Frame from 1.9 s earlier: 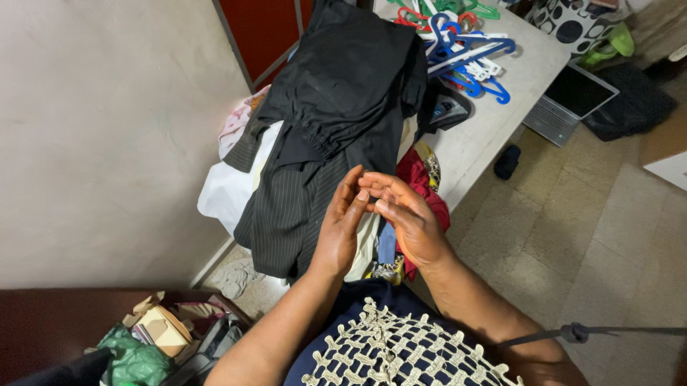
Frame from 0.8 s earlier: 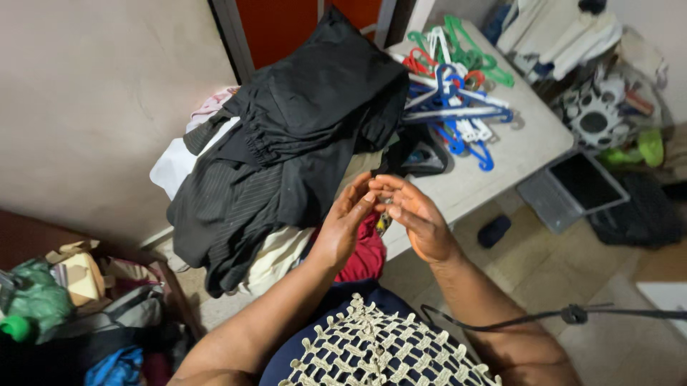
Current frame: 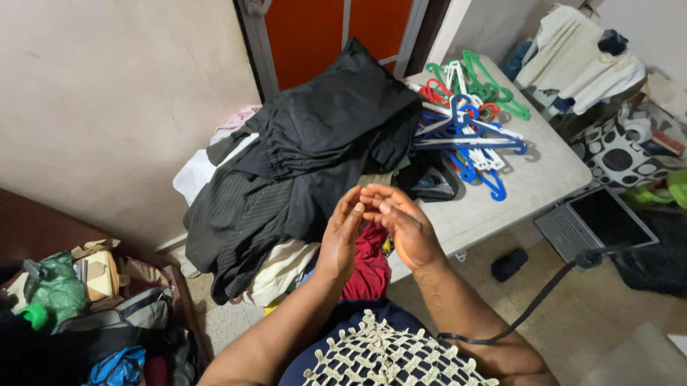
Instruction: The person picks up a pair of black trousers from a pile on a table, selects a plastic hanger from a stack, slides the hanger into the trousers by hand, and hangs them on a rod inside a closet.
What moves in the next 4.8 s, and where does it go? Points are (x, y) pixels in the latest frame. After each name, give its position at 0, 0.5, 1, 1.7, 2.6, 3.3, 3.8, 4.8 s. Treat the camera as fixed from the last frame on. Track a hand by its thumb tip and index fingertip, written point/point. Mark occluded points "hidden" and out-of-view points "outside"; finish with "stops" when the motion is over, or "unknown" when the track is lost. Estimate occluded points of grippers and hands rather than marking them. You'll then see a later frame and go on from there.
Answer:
black trousers: (333, 131) (333, 131) (333, 131) (333, 131) (333, 131) (333, 131) (333, 141) (403, 140)
left hand: (358, 206)/(361, 188) (355, 207)/(360, 190) (426, 190)/(420, 173) (442, 201)/(427, 186) (350, 194)/(333, 185) (315, 201)/(285, 191) (330, 203)/(318, 197) (477, 209)/(461, 192)
right hand: (386, 203)/(371, 190) (386, 214)/(368, 200) (451, 192)/(429, 179) (466, 203)/(443, 194) (393, 189)/(378, 186) (357, 191)/(349, 187) (365, 195)/(354, 191) (470, 185)/(454, 166)

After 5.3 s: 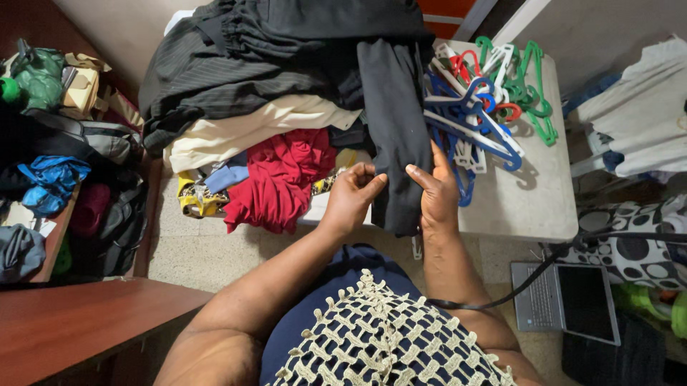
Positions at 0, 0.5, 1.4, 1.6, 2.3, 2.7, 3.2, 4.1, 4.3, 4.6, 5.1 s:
black trousers: (389, 96) (379, 114) (394, 153) (406, 153) (430, 159) (417, 147) (416, 133) (403, 98) stops
left hand: (384, 178)/(381, 179) (352, 206)/(345, 192) (375, 265)/(372, 226) (404, 258)/(398, 221) (465, 232)/(467, 227) (463, 221)/(463, 223) (455, 206)/(453, 217) (418, 188)/(421, 179) (414, 196)/(421, 185) (419, 196)/(425, 184) (412, 184)/(418, 174)
right hand: (408, 169)/(419, 136) (380, 197)/(401, 164) (408, 252)/(437, 220) (434, 254)/(466, 219) (535, 244)/(523, 220) (547, 253)/(545, 215) (502, 227)/(503, 204) (492, 171)/(483, 156) (487, 165)/(476, 150) (477, 161)/(468, 152) (473, 161)/(465, 156)

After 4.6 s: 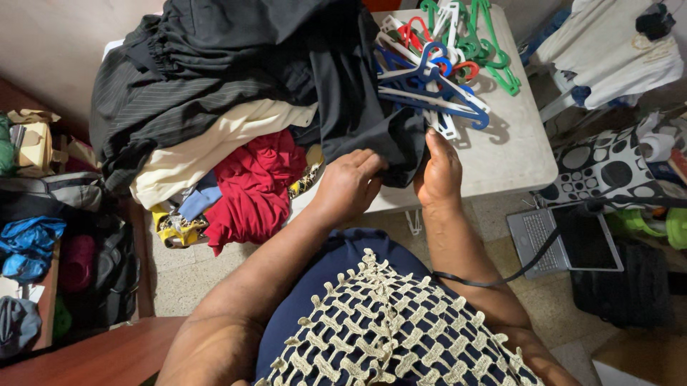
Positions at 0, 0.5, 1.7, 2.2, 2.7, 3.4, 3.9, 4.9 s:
black trousers: (349, 86) (346, 80) (339, 83) (343, 79) (337, 80) (344, 87) (363, 91) (431, 151)
left hand: (380, 180)/(383, 166) (370, 169)/(374, 158) (338, 155)/(336, 144) (338, 139)/(335, 131) (332, 145)/(328, 134) (342, 156)/(341, 146) (392, 181)/(396, 174) (466, 243)/(474, 235)
right hand: (432, 131)/(422, 124) (429, 132)/(421, 128) (407, 167)/(405, 160) (404, 177)/(406, 178) (397, 169)/(394, 154) (408, 163)/(429, 124) (495, 135)/(503, 132) (528, 207)/(524, 191)

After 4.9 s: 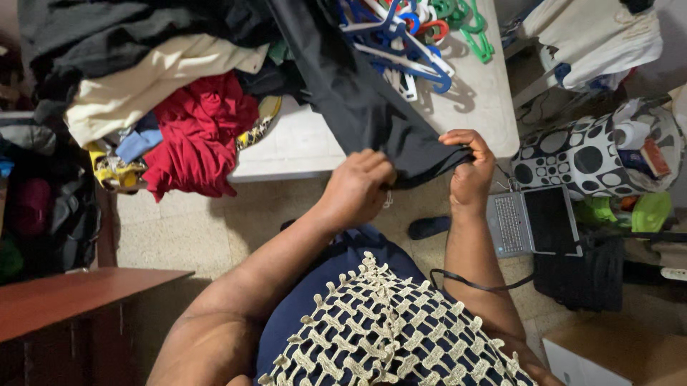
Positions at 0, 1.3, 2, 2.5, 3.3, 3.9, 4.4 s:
black trousers: (352, 91) (358, 110) (351, 110) (359, 106) (337, 94) (316, 44) (300, 5)
left hand: (380, 191)/(386, 182) (357, 148)/(366, 157) (337, 165)/(341, 172) (361, 158)/(377, 153) (339, 159)/(346, 139) (332, 123)/(329, 105) (346, 74)/(348, 72)
right hand: (453, 162)/(448, 144) (431, 184)/(433, 177) (426, 180)/(427, 174) (438, 182)/(437, 171) (425, 160)/(427, 155) (425, 119)/(423, 110) (406, 70)/(410, 70)

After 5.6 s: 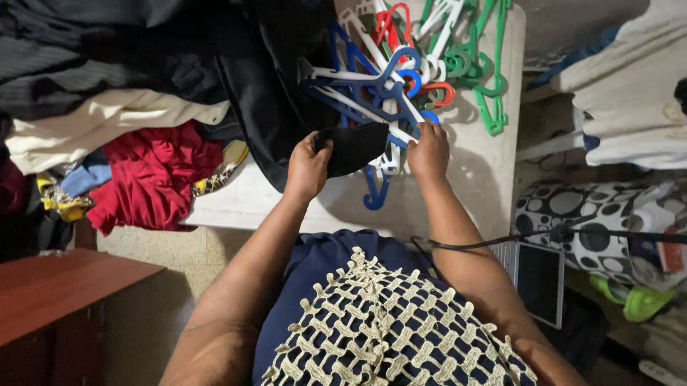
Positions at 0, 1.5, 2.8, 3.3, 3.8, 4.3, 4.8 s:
black trousers: (274, 96) (255, 93) (247, 81) (242, 91) (259, 104) (250, 117) (232, 106)
blue plastic hanger: (384, 96) (358, 78) (298, 136) (301, 142) (296, 156) (290, 164) (279, 173)
left hand: (330, 142)/(332, 144) (300, 136)/(307, 139) (262, 122)/(264, 116) (262, 152)/(260, 142) (252, 148)/(243, 159) (217, 171)/(239, 161) (206, 147)/(219, 147)
right hand: (412, 143)/(420, 125) (397, 163)/(403, 154) (356, 193)/(344, 191) (368, 189)/(353, 185) (365, 196)/(348, 194) (354, 198)/(336, 191) (320, 188)/(314, 183)

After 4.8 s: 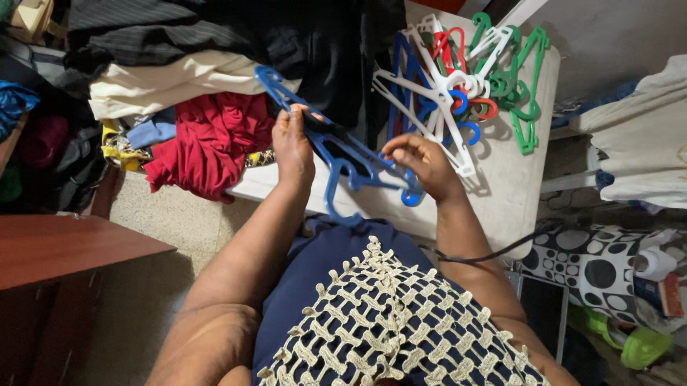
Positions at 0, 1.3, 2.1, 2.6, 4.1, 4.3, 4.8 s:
black trousers: (327, 73) (334, 60) (338, 62) (337, 63) (376, 116) (391, 113) (419, 113)
blue plastic hanger: (338, 150) (332, 153) (335, 158) (334, 158) (349, 160) (352, 158) (358, 153)
left hand: (295, 106)/(305, 109) (311, 95)/(322, 103) (315, 97)/(324, 106) (315, 98)/(325, 107) (340, 113)/(335, 114) (341, 108)/(329, 115) (346, 102)/(341, 107)
right hand: (395, 155)/(389, 151) (339, 133)/(334, 114) (340, 136)/(341, 130) (340, 131)/(344, 128) (413, 94)/(412, 93) (441, 86)/(438, 89) (486, 75)/(485, 76)

